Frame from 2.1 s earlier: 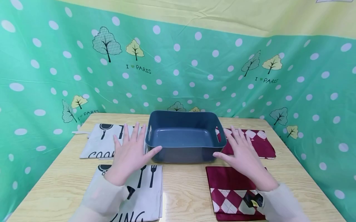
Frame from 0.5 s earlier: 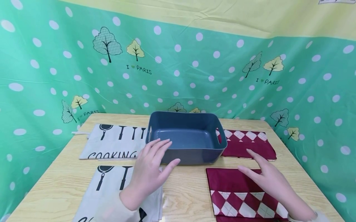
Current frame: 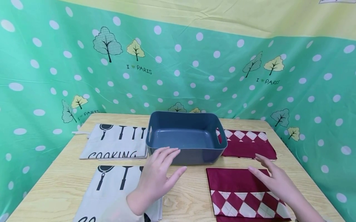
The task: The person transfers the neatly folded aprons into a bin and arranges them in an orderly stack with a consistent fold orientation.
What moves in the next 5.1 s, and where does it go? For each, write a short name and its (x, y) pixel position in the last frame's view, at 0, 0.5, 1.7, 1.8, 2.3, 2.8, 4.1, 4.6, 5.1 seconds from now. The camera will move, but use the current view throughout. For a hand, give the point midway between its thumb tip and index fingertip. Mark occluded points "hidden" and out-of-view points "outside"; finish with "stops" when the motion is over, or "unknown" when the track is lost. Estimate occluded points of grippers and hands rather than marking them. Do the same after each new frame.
left hand: (182, 160) (189, 168) (200, 175) (201, 175) (204, 175) (206, 176) (214, 188) (214, 193) (214, 195)
right hand: (252, 162) (261, 165) (273, 172) (273, 172) (273, 174) (273, 176) (268, 186) (267, 187) (267, 190)

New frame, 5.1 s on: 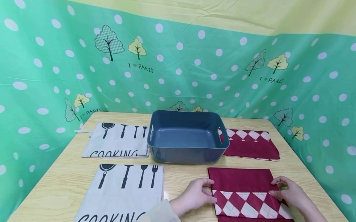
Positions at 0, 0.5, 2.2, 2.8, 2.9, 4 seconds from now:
right hand: (270, 190) (270, 191) (268, 188) (264, 187) (264, 187) (263, 183)

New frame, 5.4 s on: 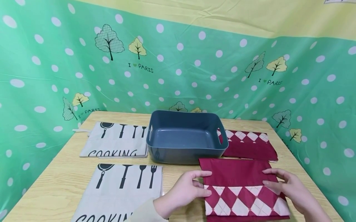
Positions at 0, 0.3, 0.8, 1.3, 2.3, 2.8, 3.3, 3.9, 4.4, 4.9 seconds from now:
folded maroon apron with diamond-pattern band: (241, 187) (241, 185) (241, 182) (238, 180) (231, 173) (227, 170) (221, 165) (212, 157) (206, 151) (204, 145)
left hand: (212, 185) (210, 184) (209, 181) (205, 177) (195, 168) (190, 164) (184, 156) (175, 148) (168, 141) (165, 133)
right hand: (262, 178) (262, 176) (262, 172) (261, 168) (256, 162) (252, 158) (247, 154) (241, 147) (238, 138) (239, 133)

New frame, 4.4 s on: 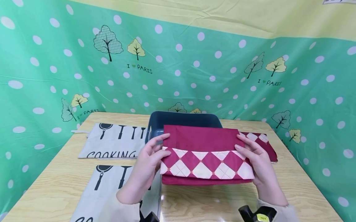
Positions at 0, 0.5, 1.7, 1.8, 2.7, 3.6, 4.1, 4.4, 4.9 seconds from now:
folded maroon apron with diamond-pattern band: (205, 152) (202, 146) (198, 132) (197, 131) (191, 125) (187, 125) (187, 125) (187, 125) (184, 142)
left hand: (167, 143) (163, 134) (158, 121) (157, 120) (154, 114) (153, 115) (154, 115) (155, 115) (155, 119)
right hand: (237, 139) (238, 134) (235, 127) (234, 126) (223, 117) (217, 120) (216, 121) (216, 121) (217, 124)

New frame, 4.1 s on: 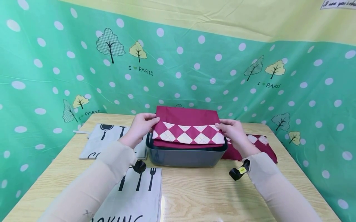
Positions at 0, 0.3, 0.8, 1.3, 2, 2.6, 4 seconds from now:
folded maroon apron with diamond-pattern band: (188, 126) (188, 126) (185, 143) stops
left hand: (155, 116) (156, 116) (156, 120) (154, 120) (150, 120) (150, 124) (141, 140)
right hand: (217, 122) (216, 122) (217, 125) (218, 124) (216, 124) (210, 129) (198, 146)

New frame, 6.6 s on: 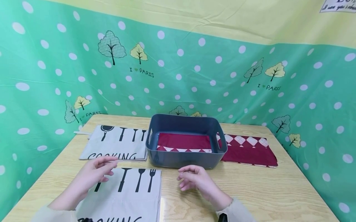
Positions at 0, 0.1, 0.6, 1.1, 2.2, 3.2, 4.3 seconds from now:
left hand: (113, 162) (112, 162) (108, 163) (104, 164) (96, 166) (91, 176) (91, 177)
right hand: (176, 175) (176, 176) (175, 178) (174, 179) (170, 183) (164, 185) (159, 185)

